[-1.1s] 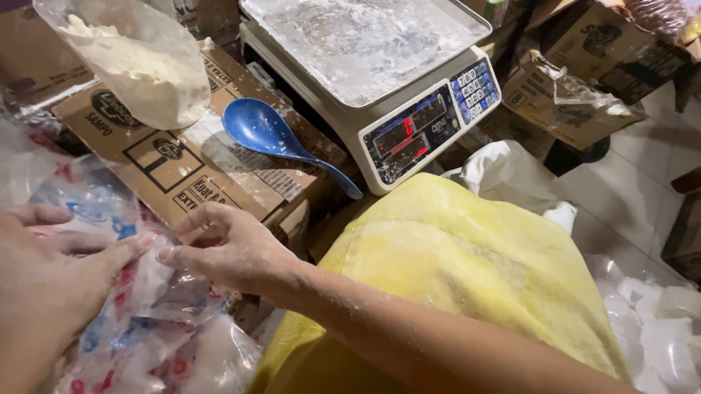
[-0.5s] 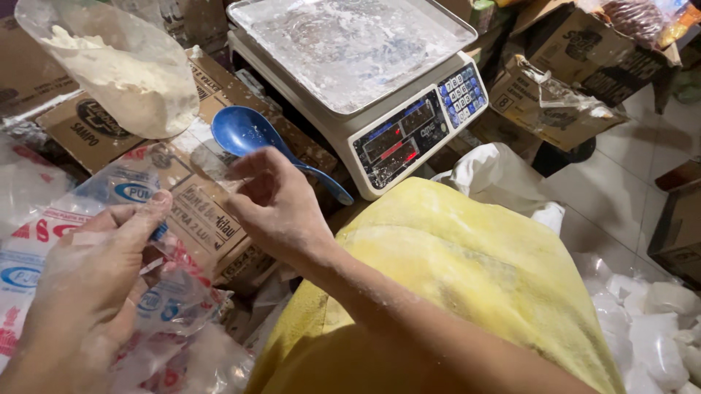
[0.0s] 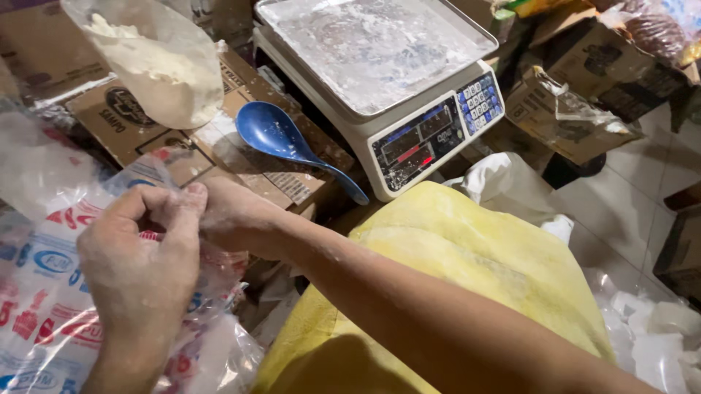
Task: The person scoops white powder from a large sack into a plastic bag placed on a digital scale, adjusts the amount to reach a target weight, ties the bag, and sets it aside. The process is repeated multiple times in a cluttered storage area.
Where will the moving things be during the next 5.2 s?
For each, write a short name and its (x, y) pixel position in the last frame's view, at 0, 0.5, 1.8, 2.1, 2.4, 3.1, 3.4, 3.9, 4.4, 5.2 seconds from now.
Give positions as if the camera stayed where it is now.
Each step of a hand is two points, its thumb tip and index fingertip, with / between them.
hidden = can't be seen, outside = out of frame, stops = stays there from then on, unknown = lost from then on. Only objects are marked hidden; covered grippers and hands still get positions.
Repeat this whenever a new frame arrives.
red and blue printed plastic bag pack: (93, 257) (71, 267) (137, 268) (149, 251) (149, 254) (115, 265) (100, 269) (106, 261) (173, 245) (278, 265)
clear plastic bag: hidden hidden hidden hidden hidden hidden (243, 219) (331, 193) (401, 197) (435, 181)
left hand: (194, 191)/(184, 209) (189, 201)/(183, 226) (50, 235)/(44, 230) (53, 247)/(49, 241) (48, 249)/(35, 238) (236, 209)/(143, 187) (207, 223)/(144, 193) (184, 218)/(130, 196) (300, 206)/(267, 195) (413, 184)/(399, 187)
right hand: (162, 215)/(169, 221) (145, 220)/(140, 233) (161, 236)/(153, 229) (223, 200)/(218, 196) (233, 206)/(239, 191) (247, 222)/(263, 224) (267, 207)/(289, 204) (442, 143)/(441, 142) (515, 194)/(519, 193) (479, 179)/(468, 178)

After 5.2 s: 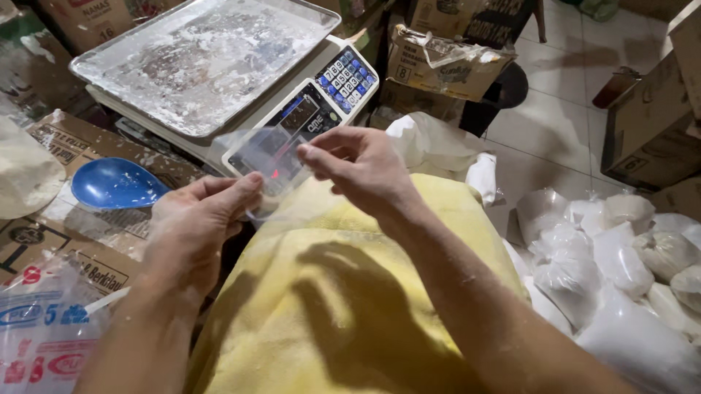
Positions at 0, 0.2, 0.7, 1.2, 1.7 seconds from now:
clear plastic bag: (274, 170) (284, 164) (294, 168) (300, 169) (302, 173)
left hand: (254, 181)/(248, 187) (281, 175)/(268, 179) (302, 179)/(298, 183) (311, 201)/(300, 208) (304, 186)/(297, 185)
right hand: (306, 153)/(308, 155) (288, 158)/(291, 166) (301, 159)/(298, 177) (316, 173)/(309, 185) (312, 177)/(302, 180)

